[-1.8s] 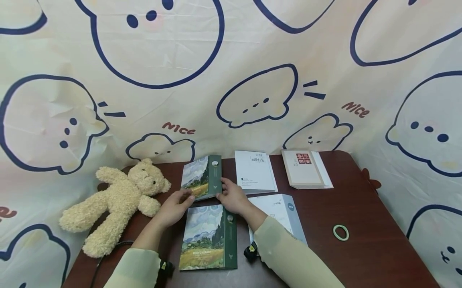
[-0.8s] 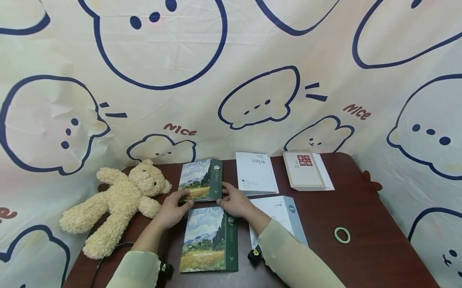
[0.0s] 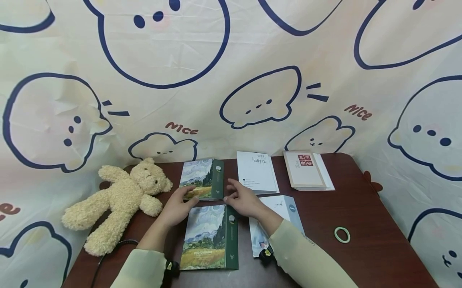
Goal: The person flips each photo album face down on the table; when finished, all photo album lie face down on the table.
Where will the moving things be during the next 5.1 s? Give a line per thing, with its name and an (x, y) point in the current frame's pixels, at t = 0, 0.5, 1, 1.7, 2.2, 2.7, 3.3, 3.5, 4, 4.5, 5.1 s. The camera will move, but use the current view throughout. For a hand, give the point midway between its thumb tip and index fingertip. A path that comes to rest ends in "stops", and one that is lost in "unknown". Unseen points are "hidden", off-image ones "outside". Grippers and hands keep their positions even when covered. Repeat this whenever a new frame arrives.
white photo album with black lettering: (257, 173) (257, 173) (257, 173) (257, 173) (257, 173) (256, 173) (256, 172) (255, 172) (249, 171) (243, 170) (237, 169)
left hand: (192, 191) (203, 190) (214, 188) (228, 188) (234, 186) (236, 185) (237, 187) (236, 186) (230, 185) (224, 182) (220, 179)
right hand: (222, 188) (229, 187) (240, 184) (255, 182) (260, 181) (263, 181) (262, 181) (261, 182) (255, 181) (248, 182) (242, 182)

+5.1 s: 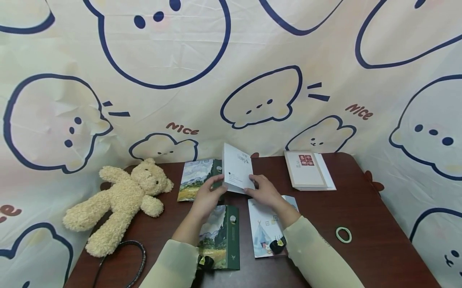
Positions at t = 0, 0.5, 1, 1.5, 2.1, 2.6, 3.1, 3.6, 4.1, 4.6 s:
white photo album with black lettering: (238, 169) (234, 168) (231, 167) (228, 167) (228, 167) (228, 166) (232, 166) (239, 165) (245, 165) (249, 167)
left hand: (221, 179) (219, 179) (218, 178) (217, 175) (221, 175) (223, 175) (224, 172) (232, 175) (239, 182) (247, 188)
right hand: (243, 182) (239, 183) (235, 183) (230, 184) (229, 184) (230, 179) (233, 172) (239, 171) (247, 171) (255, 172)

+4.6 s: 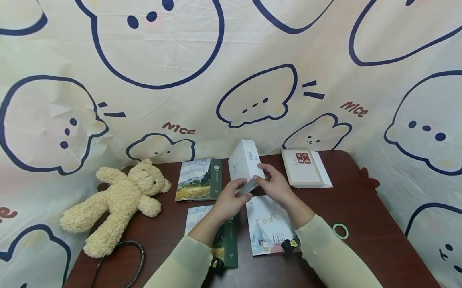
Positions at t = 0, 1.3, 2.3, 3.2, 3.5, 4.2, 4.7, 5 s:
left hand: (244, 187) (243, 192) (240, 191) (249, 188) (257, 187) (275, 189) (285, 188) (287, 187)
right hand: (252, 171) (261, 179) (259, 182) (268, 181) (279, 180) (299, 177) (308, 174) (311, 175)

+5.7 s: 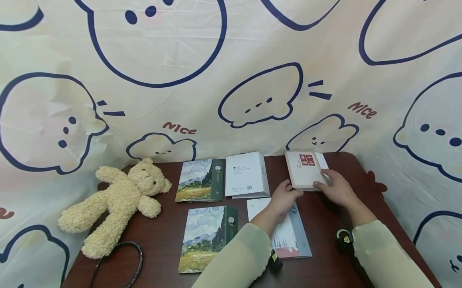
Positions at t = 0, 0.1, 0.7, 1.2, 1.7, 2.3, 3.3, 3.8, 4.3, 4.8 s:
beige photo album with red characters: (307, 170) (306, 170) (305, 171) (301, 172) (298, 172) (295, 169) (287, 165) stops
left hand: (292, 185) (292, 185) (290, 186) (287, 187) (284, 185) (282, 180) (283, 175) (283, 176) (279, 177) (282, 179)
right hand: (315, 176) (314, 176) (311, 180) (307, 182) (303, 182) (301, 181) (289, 178) (283, 178) (281, 176) (286, 166)

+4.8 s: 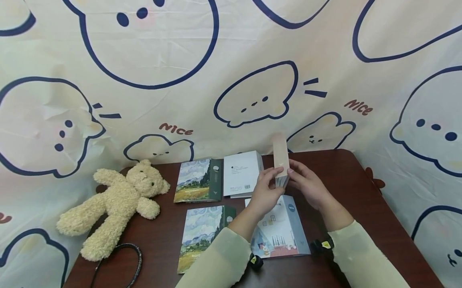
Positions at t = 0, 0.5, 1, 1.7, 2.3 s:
beige photo album with red characters: (281, 162) (285, 162) (291, 165) (294, 168) (292, 170)
left hand: (279, 178) (278, 181) (284, 189) stops
right hand: (283, 165) (290, 165) (300, 165) (308, 168) (311, 172)

